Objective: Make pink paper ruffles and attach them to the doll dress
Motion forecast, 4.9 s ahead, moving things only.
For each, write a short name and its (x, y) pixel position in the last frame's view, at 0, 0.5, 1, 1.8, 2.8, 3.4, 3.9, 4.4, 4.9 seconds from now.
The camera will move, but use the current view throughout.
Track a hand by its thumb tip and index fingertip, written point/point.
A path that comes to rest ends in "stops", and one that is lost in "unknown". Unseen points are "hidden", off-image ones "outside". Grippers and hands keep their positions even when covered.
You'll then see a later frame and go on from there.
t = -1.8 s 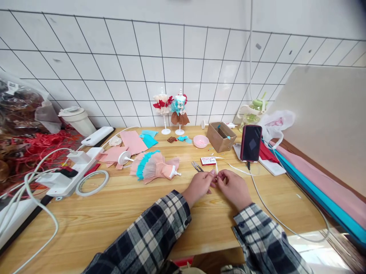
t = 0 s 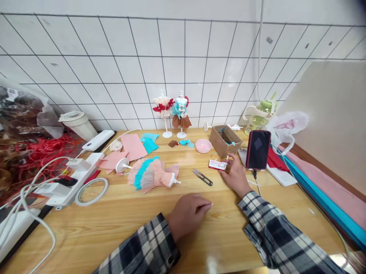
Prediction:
small piece of double-sided tape: (212, 204) (205, 203) (199, 206) (182, 178) (181, 186) (178, 187) stops
left hand: (210, 206)/(213, 208) (203, 204)/(206, 204) (198, 208)/(202, 207) (170, 186)/(184, 179) (180, 189)/(183, 191) (177, 189)/(180, 193) (178, 191)/(180, 196) (180, 190)/(182, 193) (179, 188)/(181, 191)
right hand: (220, 170)/(227, 156) (234, 169)/(232, 164) (238, 170)/(247, 162) (187, 183)/(184, 178) (182, 186)/(183, 187) (180, 188)/(178, 189) stops

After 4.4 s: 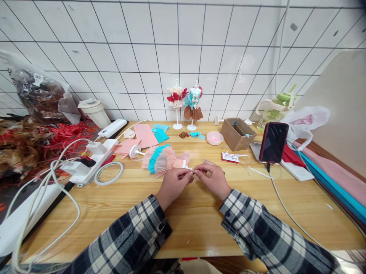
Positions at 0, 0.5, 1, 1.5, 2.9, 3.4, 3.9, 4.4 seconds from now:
left hand: (194, 173)/(195, 177) (193, 171)/(194, 175) (192, 172)/(193, 175) (192, 173)/(193, 177) (194, 175)/(196, 178) (196, 178)/(198, 180) (192, 172)/(195, 172) (190, 170)/(192, 169)
right hand: (195, 171)/(194, 173) (195, 171)/(191, 172) (195, 172)/(190, 172) (194, 172)/(191, 172) (197, 166)/(198, 169) (222, 137)/(225, 138) (241, 124)/(239, 122) (192, 165)/(189, 163)

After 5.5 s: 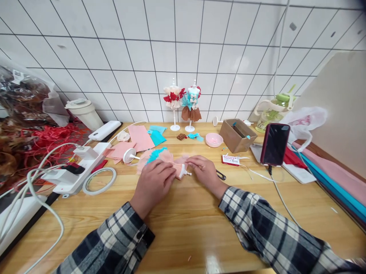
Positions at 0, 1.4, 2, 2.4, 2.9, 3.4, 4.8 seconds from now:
left hand: (176, 174)/(178, 172) (181, 172)/(184, 166) (180, 174)/(183, 168) (178, 176)/(182, 167) (179, 175)/(182, 167) (178, 174)/(183, 166) (177, 175)/(179, 167)
right hand: (190, 163)/(185, 164) (186, 165)/(181, 165) (191, 157)/(190, 152) (186, 158)/(185, 159) (184, 167)/(180, 160) (185, 164)/(182, 159) (184, 169)/(180, 167)

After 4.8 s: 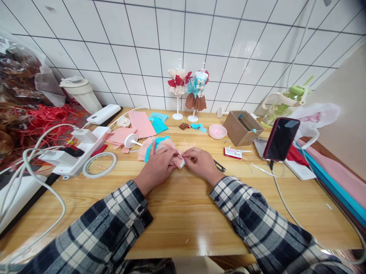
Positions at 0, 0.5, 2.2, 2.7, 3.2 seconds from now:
black thread snips: (218, 166) (207, 157) (219, 147) stops
left hand: (177, 164)/(180, 157) (177, 165)/(182, 152) (126, 129)/(147, 123) (144, 143)/(154, 123) (160, 143)/(152, 133)
right hand: (185, 158)/(181, 157) (201, 157)/(201, 153) (203, 153)/(206, 118) (164, 136)/(168, 128) (159, 135)/(165, 125)

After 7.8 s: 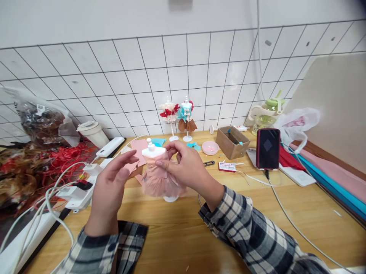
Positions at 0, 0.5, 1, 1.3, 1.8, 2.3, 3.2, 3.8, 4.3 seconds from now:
pink and blue paper dress on mini mannequin: (160, 174) (152, 181) (153, 199) (150, 207) (151, 215) (155, 214) (160, 190) (162, 192) (160, 195)
left hand: (130, 163)/(136, 149) (141, 166)/(131, 146) (129, 192)/(124, 159) (130, 193)/(133, 163) (126, 195)/(135, 163) (149, 198)/(136, 165) (129, 193)/(120, 181) (152, 196)/(144, 191) (140, 193)/(138, 191)
right hand: (156, 161)/(164, 150) (169, 159)/(168, 155) (164, 171)/(159, 175) (148, 187)/(153, 182) (150, 189)/(149, 188) (147, 188)/(155, 186) (156, 174)/(158, 162) (156, 175)/(160, 164) (155, 179)/(159, 167)

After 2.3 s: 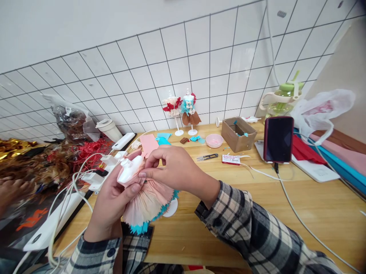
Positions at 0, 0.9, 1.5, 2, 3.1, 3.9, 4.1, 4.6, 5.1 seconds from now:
pink and blue paper dress on mini mannequin: (146, 196) (151, 177) (153, 179) (152, 181) (152, 182) (155, 180) (156, 178) (154, 179) (152, 180)
left hand: (141, 183)/(133, 154) (124, 177)/(117, 167) (145, 182)/(139, 177) (135, 179)/(134, 177) (138, 178)/(137, 177) (147, 180)/(147, 175) (150, 186)/(147, 175) (135, 196)/(144, 195) (123, 190)/(123, 184)
right hand: (139, 173)/(146, 173) (148, 162)/(152, 152) (148, 163)/(153, 154) (146, 167)/(151, 156) (146, 168)/(152, 158) (146, 166)/(153, 155) stops

